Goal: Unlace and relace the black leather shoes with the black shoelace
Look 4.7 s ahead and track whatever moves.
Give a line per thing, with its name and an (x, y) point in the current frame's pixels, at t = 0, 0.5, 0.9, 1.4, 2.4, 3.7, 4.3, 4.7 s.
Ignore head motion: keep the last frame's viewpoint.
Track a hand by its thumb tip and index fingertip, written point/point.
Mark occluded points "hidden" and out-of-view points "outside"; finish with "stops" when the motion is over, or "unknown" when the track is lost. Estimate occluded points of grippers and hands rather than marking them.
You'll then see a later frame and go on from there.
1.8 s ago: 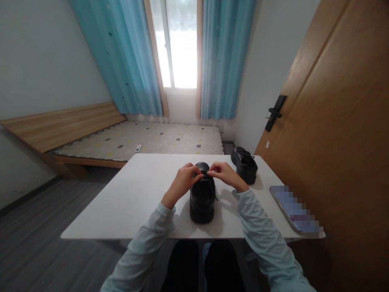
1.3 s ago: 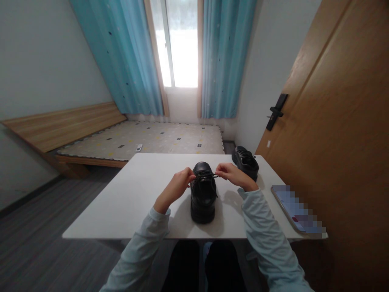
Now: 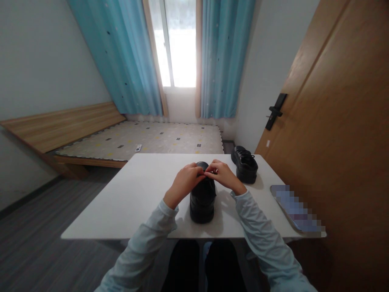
left hand: (204, 176)/(203, 176) (199, 173)/(199, 176) (196, 174)/(196, 178) (194, 176)/(194, 180) (200, 183)/(204, 183) (205, 166)/(202, 159) (203, 176)/(199, 175) (201, 174)/(201, 175)
right hand: (204, 173)/(206, 174) (208, 170)/(212, 172) (211, 172)/(215, 173) (211, 177)/(217, 178) (212, 185)/(208, 184) (210, 161)/(217, 161) (205, 177)/(208, 177) (206, 179)/(207, 178)

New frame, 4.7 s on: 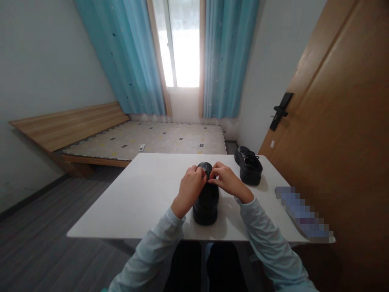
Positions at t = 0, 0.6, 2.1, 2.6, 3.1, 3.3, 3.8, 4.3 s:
left hand: (204, 175)/(204, 176) (204, 173)/(204, 174) (211, 169)/(208, 156) (209, 174)/(208, 174) (210, 177)/(208, 177) (211, 177)/(207, 176) (211, 175)/(209, 175) (206, 171)/(201, 177)
right hand: (209, 181)/(210, 181) (212, 172)/(213, 174) (207, 176)/(206, 175) (209, 170)/(210, 171) (210, 170)/(212, 170) (210, 170)/(211, 170) (211, 169)/(211, 170) (215, 168)/(213, 171)

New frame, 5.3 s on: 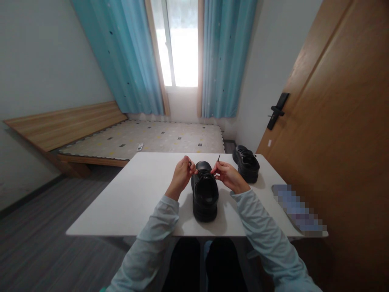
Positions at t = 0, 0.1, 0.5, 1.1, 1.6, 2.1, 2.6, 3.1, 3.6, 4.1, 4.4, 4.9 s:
left hand: (188, 154)/(191, 165) (188, 154)/(190, 165) (189, 155)/(189, 166) (196, 161)/(193, 171) (203, 175)/(200, 176) (197, 177)/(199, 176) (196, 175)/(200, 178) (204, 172)/(206, 173) (204, 172)/(205, 172) (206, 173)/(205, 173) stops
right hand: (214, 163)/(216, 169) (214, 163)/(217, 170) (214, 165)/(218, 172) (217, 163)/(214, 166) (220, 164)/(215, 173) (213, 182)/(216, 186) (210, 176)/(208, 177) (209, 172)/(208, 174) (206, 173)/(205, 174) (208, 173)/(205, 176) (209, 174)/(205, 175) (208, 173)/(206, 173)

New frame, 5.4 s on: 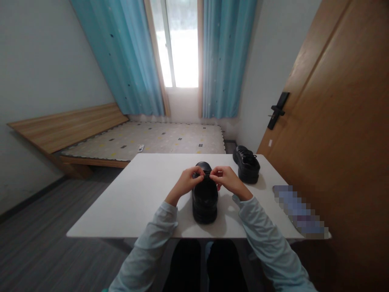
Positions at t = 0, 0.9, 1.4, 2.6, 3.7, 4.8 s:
left hand: (203, 177)/(203, 177) (200, 177)/(199, 179) (203, 177)/(198, 182) (196, 171)/(194, 173) (202, 182)/(199, 171) (196, 173)/(200, 174)
right hand: (208, 177)/(211, 178) (210, 176)/(214, 178) (210, 176)/(215, 180) (212, 184)/(214, 174) (211, 184)/(211, 174) (209, 186)/(208, 173)

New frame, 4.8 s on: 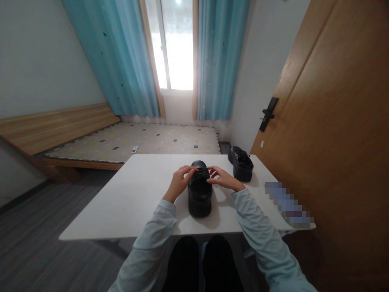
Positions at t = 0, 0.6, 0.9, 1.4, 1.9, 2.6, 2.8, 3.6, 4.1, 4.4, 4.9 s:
left hand: (194, 170)/(198, 171) (195, 171)/(198, 171) (195, 171)/(198, 170) (199, 179)/(201, 171) (199, 178)/(200, 172) (197, 178)/(199, 172) (197, 179)/(199, 172) (195, 176)/(195, 174) (197, 177)/(198, 171) (195, 172)/(192, 172) (182, 164)/(178, 162)
right hand: (206, 182)/(205, 170) (206, 177)/(204, 170) (203, 176)/(202, 173) (202, 175)/(201, 178) (204, 173)/(205, 176) (212, 167)/(215, 169) (215, 164)/(218, 167) (204, 176)/(201, 173) stops

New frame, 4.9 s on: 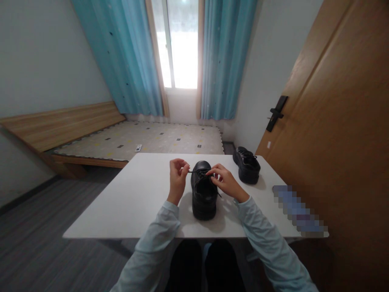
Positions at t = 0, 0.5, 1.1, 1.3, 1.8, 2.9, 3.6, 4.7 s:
black shoelace: (202, 174) (204, 174) (206, 175) (206, 175) (206, 176) (206, 177) (206, 176) (211, 174)
left hand: (187, 165)/(183, 163) (201, 173)/(199, 173) (205, 180)/(205, 176) (204, 181)/(205, 176) (202, 180)/(202, 178) (167, 161)/(180, 165) (188, 164)/(188, 164) (206, 176)/(207, 174)
right hand: (212, 178)/(205, 176) (210, 176)/(206, 176) (211, 180)/(207, 178) (212, 181)/(208, 178) (212, 181)/(212, 180) (250, 157)/(223, 170) (212, 175)/(214, 176) (215, 175)/(215, 168)

